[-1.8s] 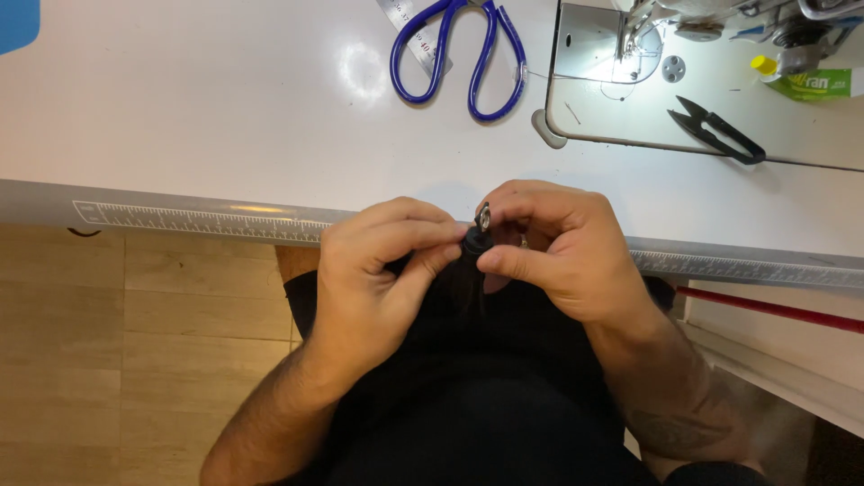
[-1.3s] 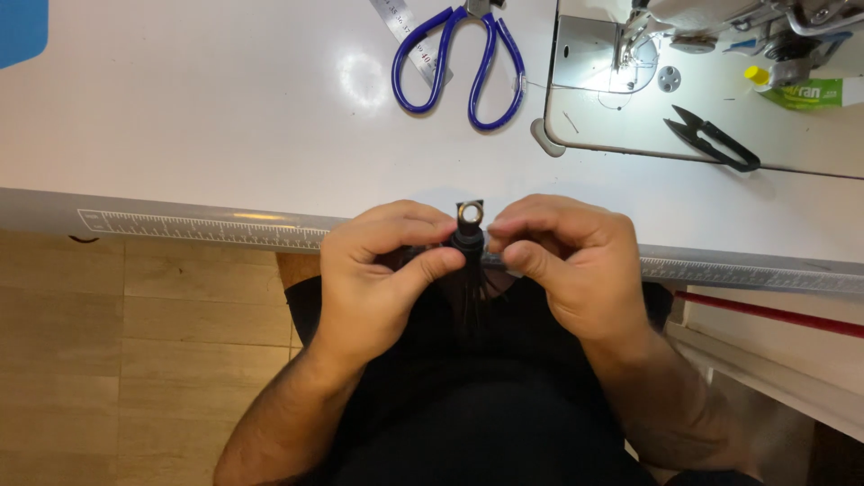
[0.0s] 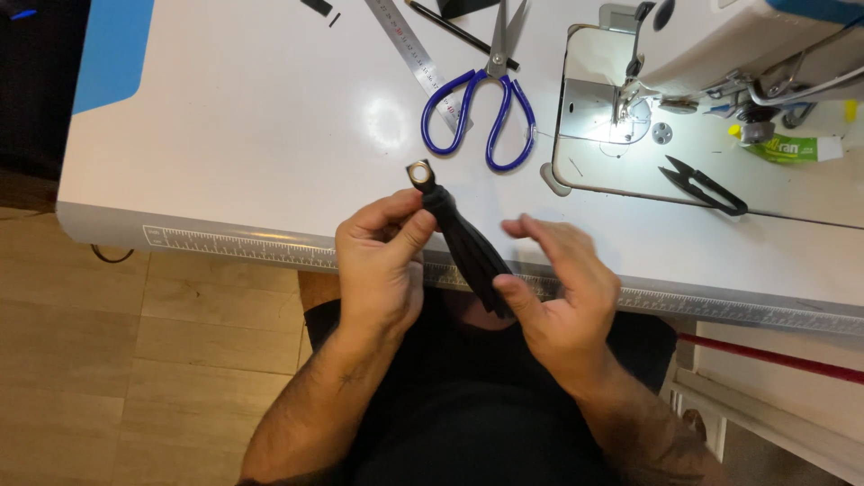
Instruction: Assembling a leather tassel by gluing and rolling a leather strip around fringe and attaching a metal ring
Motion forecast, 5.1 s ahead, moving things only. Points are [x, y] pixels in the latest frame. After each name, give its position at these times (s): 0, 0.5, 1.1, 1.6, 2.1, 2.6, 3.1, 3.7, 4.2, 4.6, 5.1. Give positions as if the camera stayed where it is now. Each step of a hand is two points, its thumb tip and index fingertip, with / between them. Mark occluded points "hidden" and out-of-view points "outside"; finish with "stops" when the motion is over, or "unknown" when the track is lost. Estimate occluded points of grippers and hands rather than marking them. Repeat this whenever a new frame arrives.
black leather tassel with metal ring: [464, 243] [437, 244] [491, 271] [492, 269] [525, 259] [522, 257] [509, 255] [537, 254] [502, 319] [492, 319] [489, 319]
short black leather strip: [436, 201] [410, 197] [490, 228] [497, 221] [555, 231] [564, 226] [557, 233] [550, 249] [534, 275] [515, 276] [510, 279]
left hand: [430, 212]/[420, 195] [408, 210]/[401, 191] [490, 237]/[483, 211] [488, 234]/[485, 210] [546, 237]/[549, 210] [530, 239]/[528, 211] [533, 261]/[526, 230] [511, 274]/[532, 261] [527, 292]/[507, 290] [512, 299]/[487, 283] [507, 296]/[483, 276]
right hand: [492, 275]/[524, 218] [562, 252]/[579, 228] [554, 214]/[546, 199] [629, 275]/[604, 219] [542, 250]/[561, 210] [559, 242]/[565, 200] [557, 251]/[548, 210] [546, 259]/[531, 225] [537, 277]/[506, 271] [516, 285]/[503, 251] [510, 285]/[499, 258]

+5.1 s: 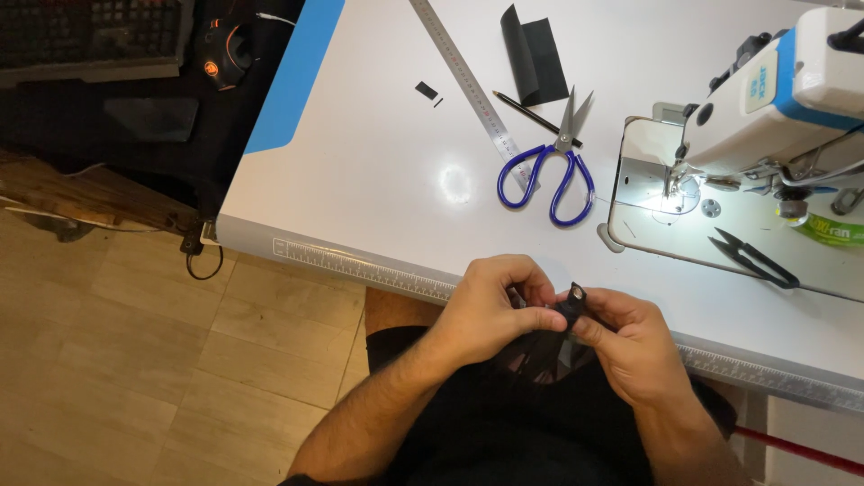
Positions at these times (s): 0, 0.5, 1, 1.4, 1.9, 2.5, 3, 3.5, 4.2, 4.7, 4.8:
black leather tassel with metal ring: [548, 346] [538, 345] [550, 326] [556, 326] [557, 333] [563, 326] [560, 324] [574, 314] [603, 316] [607, 301] [608, 300]
short black leather strip: [570, 312] [559, 306] [564, 290] [565, 292] [564, 298] [566, 293] [563, 291] [581, 282] [601, 283] [601, 267] [603, 264]
left hand: [568, 322]/[547, 303] [558, 319]/[541, 301] [564, 301]/[553, 273] [568, 304]/[555, 273] [572, 308]/[545, 292] [572, 306]/[550, 290] [569, 305]/[544, 293] [579, 289]/[569, 289] [601, 290]/[575, 265] [597, 279]/[572, 250] [597, 277]/[572, 250]
right hand: [568, 320]/[559, 296] [561, 320]/[565, 287] [566, 295]/[575, 275] [568, 299]/[579, 286] [566, 310]/[577, 294] [571, 304]/[583, 298] [572, 297]/[574, 295] [583, 291]/[590, 284] [686, 253]/[686, 246] [655, 207]/[690, 226] [706, 216]/[698, 221]

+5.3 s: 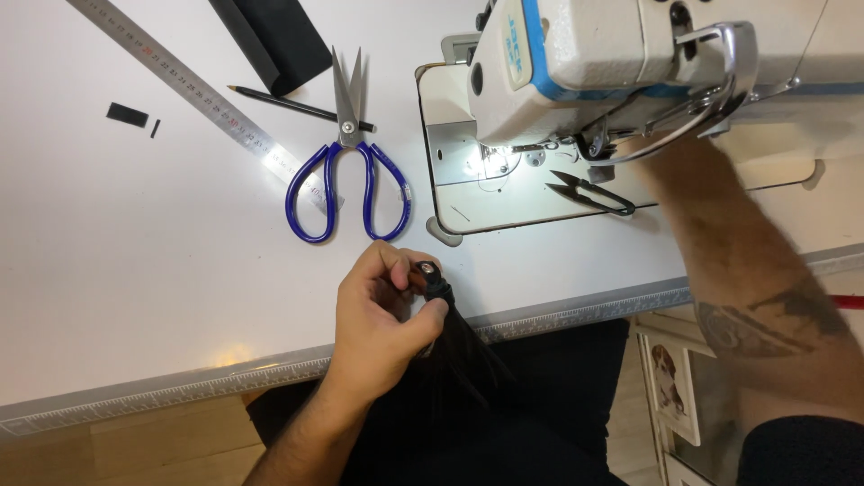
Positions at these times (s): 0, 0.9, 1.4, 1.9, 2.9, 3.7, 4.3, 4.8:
black leather tassel with metal ring: [456, 335] [453, 338] [461, 356] [476, 344] [459, 353] [462, 351] [465, 345] [470, 326]
short black leather strip: [439, 292] [439, 296] [455, 324] [456, 330] [458, 328] [454, 323] [460, 318] [475, 314]
left hand: [441, 303]/[401, 288] [434, 314]/[396, 297] [454, 341]/[403, 325] [451, 347]/[396, 343] [451, 343]/[398, 339] [448, 338]/[394, 336] [456, 332]/[426, 330] [464, 335]/[460, 321]
right hand: [574, 141]/[588, 132] [524, 231]/[527, 212] [472, 354]/[472, 317] [463, 351]/[459, 340] [472, 336]/[470, 319] [473, 324]/[466, 313] [471, 325]/[471, 308] [479, 326]/[476, 287]

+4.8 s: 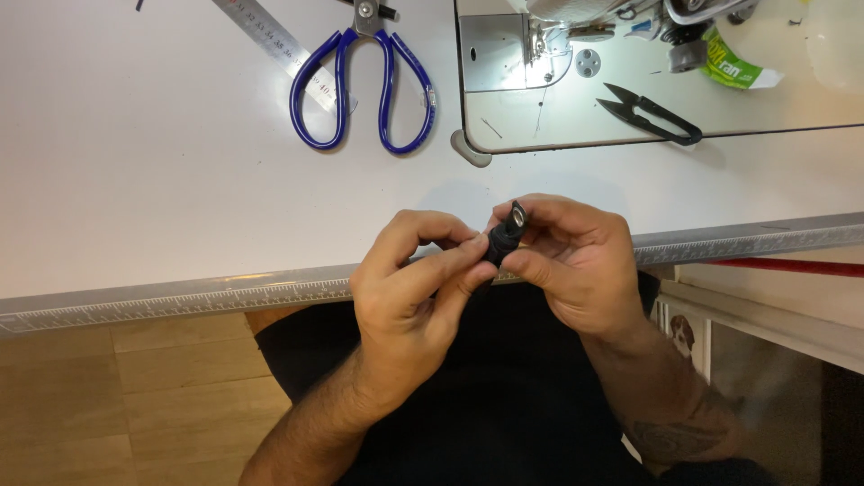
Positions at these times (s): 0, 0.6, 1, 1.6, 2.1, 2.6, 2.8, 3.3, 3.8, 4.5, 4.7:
black leather tassel with metal ring: [495, 254] [504, 254] [509, 253] [506, 249] [499, 261] [495, 244] [489, 241] [409, 238] [203, 73] [160, 98] [160, 98]
short black leather strip: [502, 240] [507, 245] [510, 246] [508, 242] [512, 237] [498, 229] [493, 229] [524, 216] [540, 204] [550, 166] [589, 146]
left hand: [489, 258]/[485, 243] [489, 256]/[484, 254] [501, 258]/[500, 264] [492, 248]/[504, 257] [507, 263]/[495, 240] [493, 244]/[488, 234] [490, 247]/[492, 240] [411, 230]/[400, 217] [198, 64]/[195, 67] [465, 142]/[462, 128] [525, 99]/[516, 90]
right hand: [504, 257]/[504, 214] [508, 254]/[499, 233] [509, 257]/[500, 237] [505, 248]/[500, 228] [513, 247]/[510, 220] [499, 247]/[515, 230] [499, 244]/[507, 231] [527, 241]/[538, 237] [549, 217]/[561, 218] [562, 184]/[575, 183] [592, 164]/[605, 166]

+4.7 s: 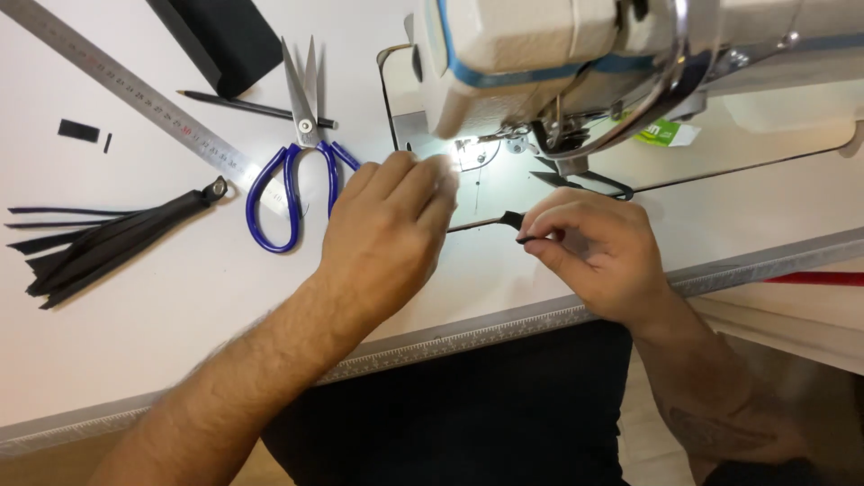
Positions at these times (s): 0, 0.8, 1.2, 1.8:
short black leather strip: [516, 224] [525, 232] [515, 245] [497, 258]
left hand: [449, 191]/[439, 185] [358, 48]/[366, 38] [463, 230]/[474, 212] [478, 250]/[475, 258]
right hand: [521, 239]/[532, 241] [533, 244]/[541, 246] [532, 252]/[537, 251] [509, 252]/[514, 257]

